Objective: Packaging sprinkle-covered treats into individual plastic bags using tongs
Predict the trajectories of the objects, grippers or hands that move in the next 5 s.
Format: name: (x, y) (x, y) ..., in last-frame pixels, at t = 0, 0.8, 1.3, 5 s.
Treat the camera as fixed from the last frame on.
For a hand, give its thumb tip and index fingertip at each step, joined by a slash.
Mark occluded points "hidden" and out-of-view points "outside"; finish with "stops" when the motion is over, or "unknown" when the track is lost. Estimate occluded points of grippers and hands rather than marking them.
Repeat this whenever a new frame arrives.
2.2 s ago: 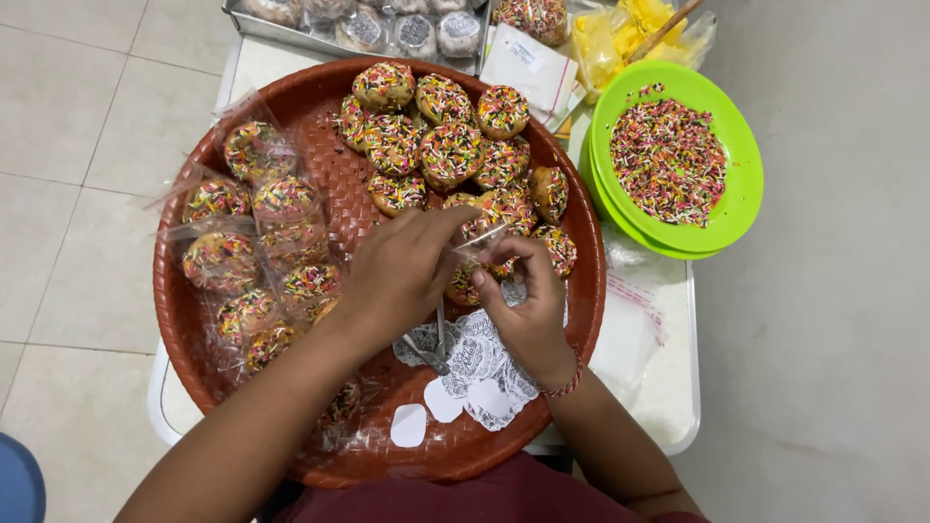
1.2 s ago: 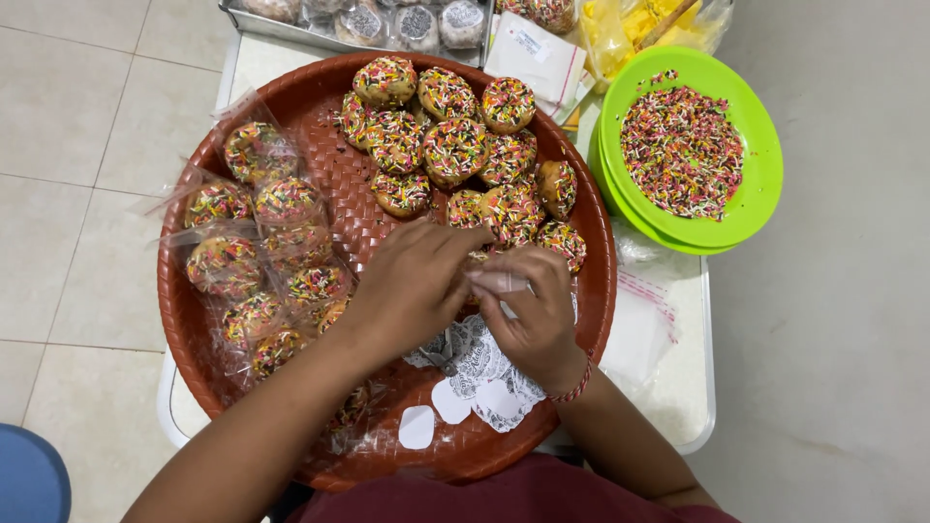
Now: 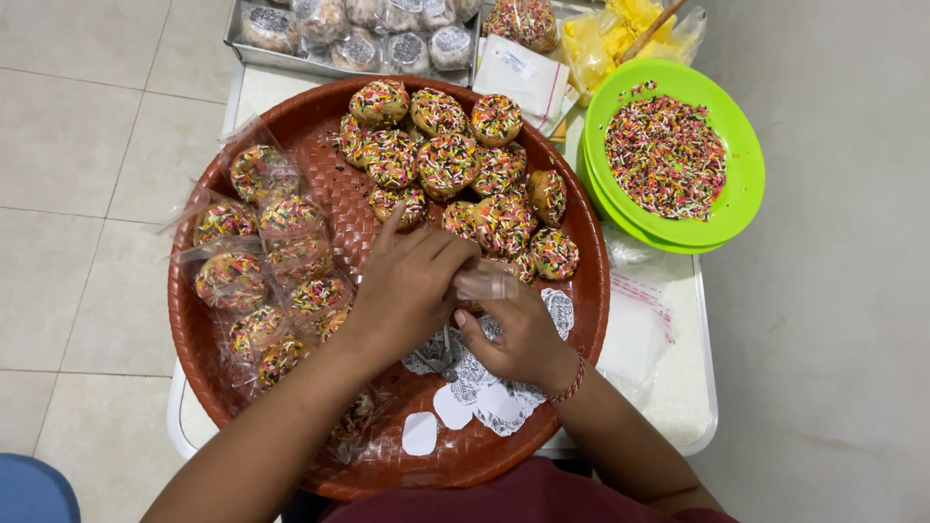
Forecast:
small clear plastic bag: (480, 285) (468, 237) (454, 254) (374, 236)
left hand: (457, 288)/(477, 252) (465, 246)/(403, 186) (402, 220)/(429, 206) (300, 186)/(344, 174)
right hand: (460, 316)/(450, 287) (467, 311)/(463, 249) (454, 319)/(437, 280) outside/(884, 463)

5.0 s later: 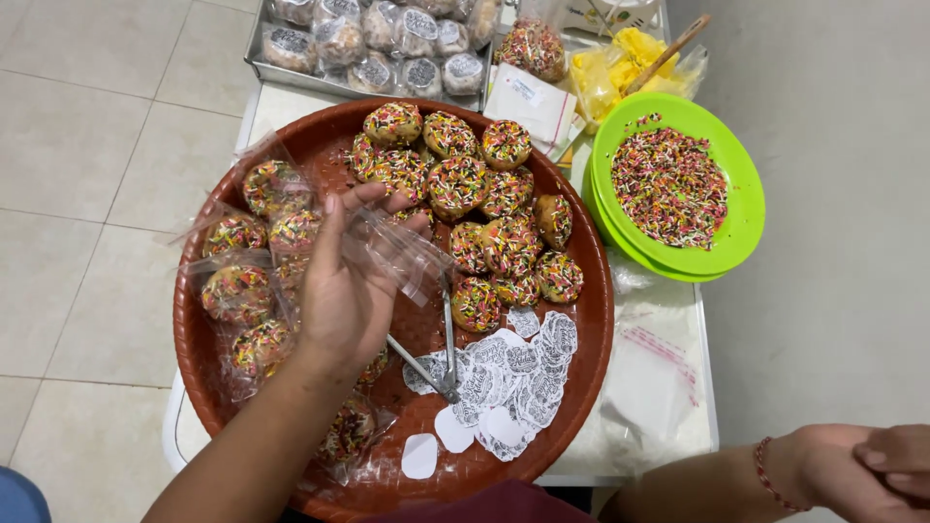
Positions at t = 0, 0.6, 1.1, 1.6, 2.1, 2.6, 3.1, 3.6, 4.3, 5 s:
small clear plastic bag: (400, 253) (503, 354) (512, 350) (521, 346) (532, 342) (426, 271) (420, 249) (409, 248) (402, 246) (389, 228)
metal tongs: (432, 353) (432, 353) (432, 353) (432, 353) (432, 353) (432, 353) (432, 353) (423, 350) (432, 327) (549, 330)
stack of clear bags with red strips: (650, 379) (650, 379) (651, 355) (649, 338) (657, 335) (645, 332) (653, 330) stops
left hand: (332, 202)/(374, 192) (535, 337)/(546, 315) (598, 430)/(603, 422) (614, 391)/(637, 364) (543, 344)/(572, 311) (430, 228)/(434, 188) (392, 208)/(403, 169) (383, 201)/(392, 171) (369, 202)/(384, 165) (346, 188)/(385, 177)

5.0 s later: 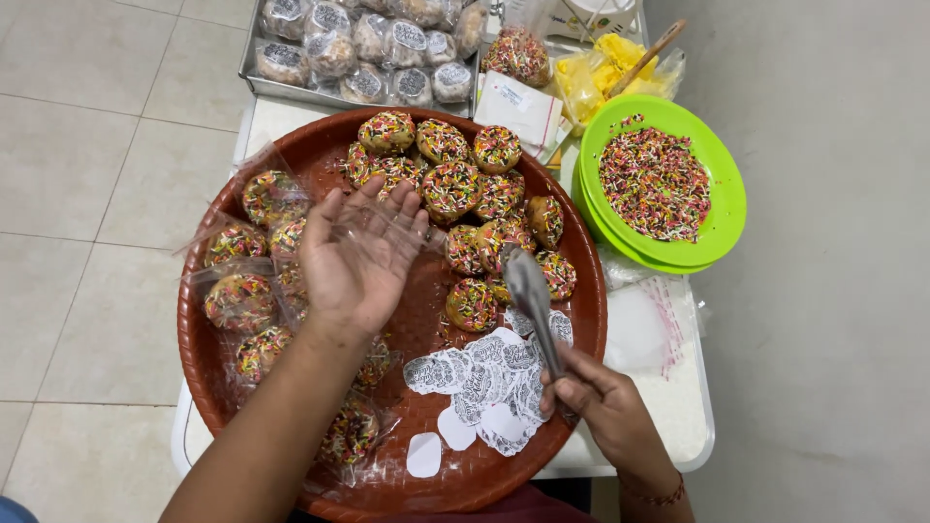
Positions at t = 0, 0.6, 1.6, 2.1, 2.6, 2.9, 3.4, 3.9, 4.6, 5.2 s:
small clear plastic bag: (384, 232) (425, 266) (393, 253) (393, 241) (395, 242) (394, 239) (395, 238) (405, 245) stops
metal tongs: (541, 323) (475, 324) (572, 316) (548, 300) (548, 299) (575, 319) (539, 308) (520, 280) (505, 277) (512, 280)
round sprinkle-covered treat: (504, 241) (504, 241) (504, 241) (504, 241) (504, 247) (513, 267) (464, 277) (442, 263) stops
left hand: (341, 195)/(378, 183) (416, 228)/(429, 190) (358, 202)/(360, 193) (344, 198)/(372, 194) (351, 204)/(375, 189) (346, 205)/(372, 187) (350, 204)/(375, 184) (360, 208)/(380, 186) (377, 214)/(366, 171) (394, 225)/(378, 171)
right hand: (560, 385)/(549, 338) (504, 365)/(512, 309) (598, 359)/(611, 323) (562, 337)/(584, 292) (567, 334)/(586, 300) (598, 356)/(603, 318) (563, 355)/(563, 309) (549, 342)/(551, 296) (531, 334)/(536, 286) (531, 333)/(535, 289)

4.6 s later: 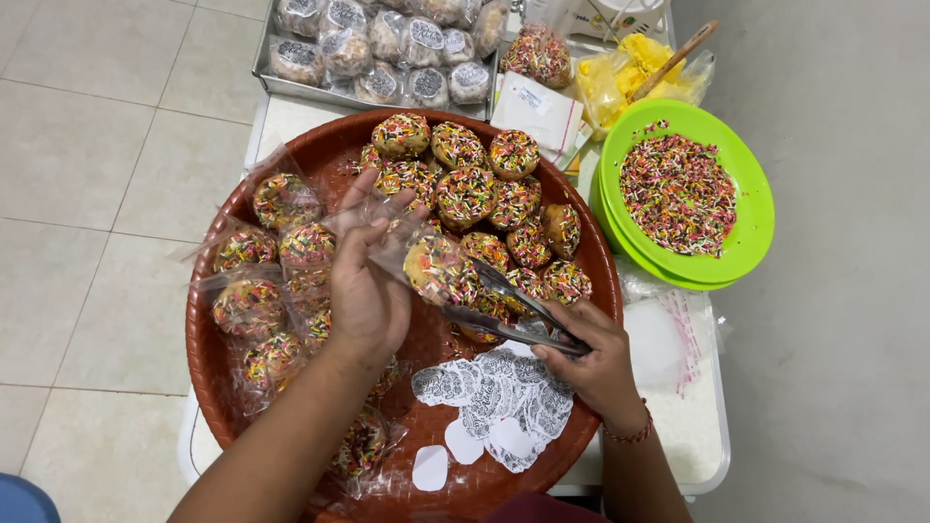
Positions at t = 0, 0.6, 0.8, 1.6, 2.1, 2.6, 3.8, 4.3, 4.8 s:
small clear plastic bag: (407, 251) (411, 246) (412, 248) (416, 249) (422, 256) (446, 222) (420, 215) (423, 214) (430, 218)
metal tongs: (513, 309) (514, 309) (513, 311) (514, 310) (515, 309) (525, 300) stops
round sprinkle-covered treat: (440, 270) (444, 266) (444, 268) (448, 265) (442, 272) (475, 247) (441, 229) stops
left hand: (381, 221)/(372, 174) (398, 233)/(384, 175) (409, 236)/(383, 170) (411, 248)/(386, 170) (425, 230)/(418, 184) (450, 231)/(429, 203) (439, 228)/(404, 204) (431, 227)/(399, 208) (443, 231)/(407, 209)
right hand: (538, 347)/(545, 297) (539, 346)/(544, 299) (534, 345)/(548, 297) (540, 344)/(542, 302) (532, 349)/(551, 300) (542, 336)/(567, 295) (542, 336)/(570, 293) (561, 330)/(554, 305) (557, 329)/(550, 305)

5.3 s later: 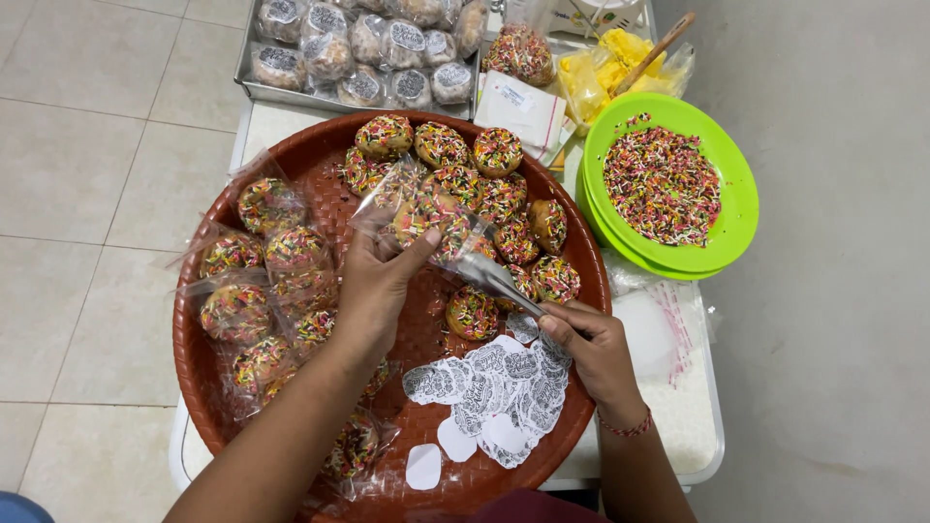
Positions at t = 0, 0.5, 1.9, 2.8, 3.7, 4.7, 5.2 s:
small clear plastic bag: (417, 216) (415, 216) (432, 230) (432, 229) (295, 152) (308, 157) (313, 156)
metal tongs: (510, 291) (507, 288) (512, 287) (502, 292) (491, 300) stops
round sprinkle-covered treat: (430, 225) (427, 222) (429, 228) (429, 228) (297, 156) (309, 160) (316, 160)
left hand: (434, 232)/(399, 210) (437, 230)/(401, 205) (455, 239)/(442, 237) (450, 243)/(437, 234) (293, 144)/(284, 128) (286, 142)/(270, 79) unknown
right hand: (542, 321)/(536, 300) (543, 319)/(537, 300) (543, 318)/(537, 297) (536, 321)/(529, 299) (516, 328)/(516, 303) stops

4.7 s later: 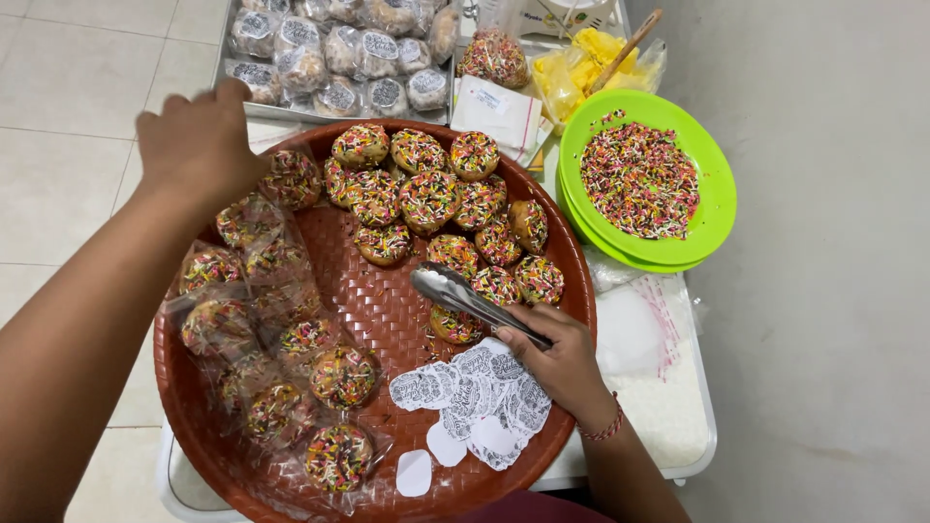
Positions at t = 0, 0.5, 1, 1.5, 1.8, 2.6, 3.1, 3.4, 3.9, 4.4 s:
metal tongs: (478, 304) (475, 309) (477, 300) (476, 303) (475, 297) (474, 298) (471, 314) (479, 329) (514, 304) (514, 300)
right hand: (503, 335)/(504, 305) (499, 334)/(498, 306) (500, 326)/(501, 299) (499, 328)/(500, 301) (500, 325)/(499, 297) (498, 326)/(499, 300) (485, 350)/(500, 305) (495, 363)/(516, 314) (525, 342)/(554, 293) (517, 340)/(553, 286)

